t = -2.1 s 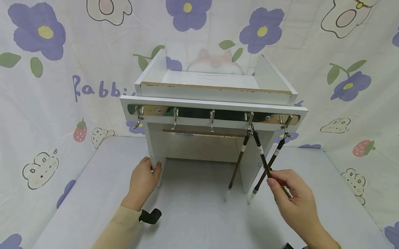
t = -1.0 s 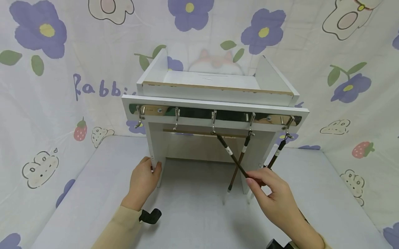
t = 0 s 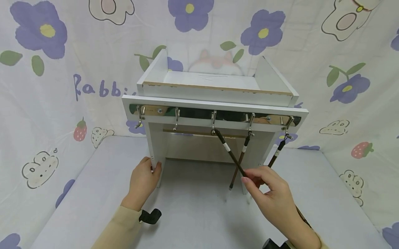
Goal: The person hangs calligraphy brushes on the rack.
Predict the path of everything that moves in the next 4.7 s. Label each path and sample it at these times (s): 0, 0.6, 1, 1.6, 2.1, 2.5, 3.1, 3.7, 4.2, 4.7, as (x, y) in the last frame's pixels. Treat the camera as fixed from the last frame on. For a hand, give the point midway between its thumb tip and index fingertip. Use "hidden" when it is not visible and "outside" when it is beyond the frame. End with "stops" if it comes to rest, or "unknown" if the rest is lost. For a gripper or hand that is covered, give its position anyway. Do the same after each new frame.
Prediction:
dark gray calligraphy brush: (242, 172) (245, 172) (245, 174) (236, 176) (225, 175) (219, 173) (211, 168) (207, 167) stops
right hand: (243, 173) (244, 172) (245, 175) (238, 179) (227, 179) (221, 177) (213, 173) (209, 170) (210, 172) (226, 178)

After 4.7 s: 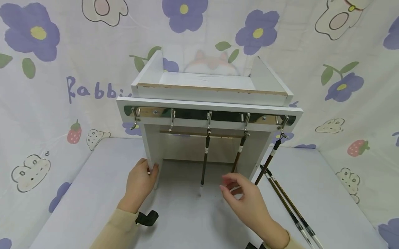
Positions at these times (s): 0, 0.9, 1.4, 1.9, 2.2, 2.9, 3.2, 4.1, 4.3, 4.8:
right hand: (223, 178) (250, 184) (263, 186) (273, 183) (280, 182) (284, 183) (283, 185) (282, 188) stops

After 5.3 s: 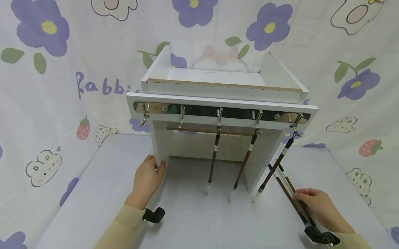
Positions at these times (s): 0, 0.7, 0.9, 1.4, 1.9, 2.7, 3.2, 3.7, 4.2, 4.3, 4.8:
brown calligraphy brush with gold lettering: (298, 197) (301, 190) (301, 185) (296, 181) (299, 176) (314, 172) (307, 168) (280, 169) (260, 171) (257, 174) (233, 177)
right hand: (288, 188) (297, 177) (298, 173) (298, 169) (303, 164) (311, 157) (299, 158) (274, 163) (256, 167) (254, 168) (233, 171)

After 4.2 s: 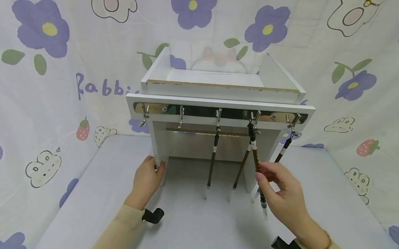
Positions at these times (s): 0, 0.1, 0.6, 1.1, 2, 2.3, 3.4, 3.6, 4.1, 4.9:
brown calligraphy brush with gold lettering: (257, 169) (255, 171) (234, 175) (216, 175) (212, 173) (212, 172) (212, 172) (213, 172) (214, 171) (218, 171)
right hand: (255, 167) (252, 168) (232, 171) (218, 172) (212, 168) (211, 167) (210, 166) (212, 166) (212, 164) (216, 163)

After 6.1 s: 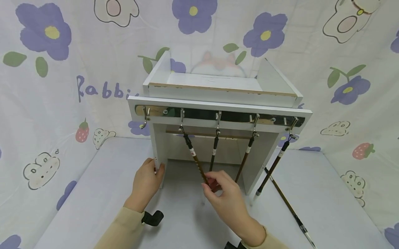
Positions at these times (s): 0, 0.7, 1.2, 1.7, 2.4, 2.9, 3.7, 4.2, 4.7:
brown calligraphy brush with gold lettering: (204, 177) (188, 175) (184, 170) (183, 168) stops
right hand: (206, 177) (192, 177) (187, 172) (187, 170) (186, 170) (189, 174) (223, 189) (246, 194) (263, 195)

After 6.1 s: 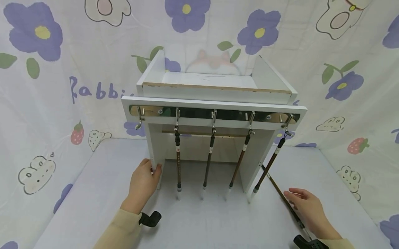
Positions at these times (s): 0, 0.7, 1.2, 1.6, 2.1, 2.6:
plain brown calligraphy brush: (284, 199) (284, 199) (284, 198) (284, 197) (288, 197) (300, 194)
right hand: (281, 184) (278, 188) (278, 189) (278, 189) (280, 188) (289, 185)

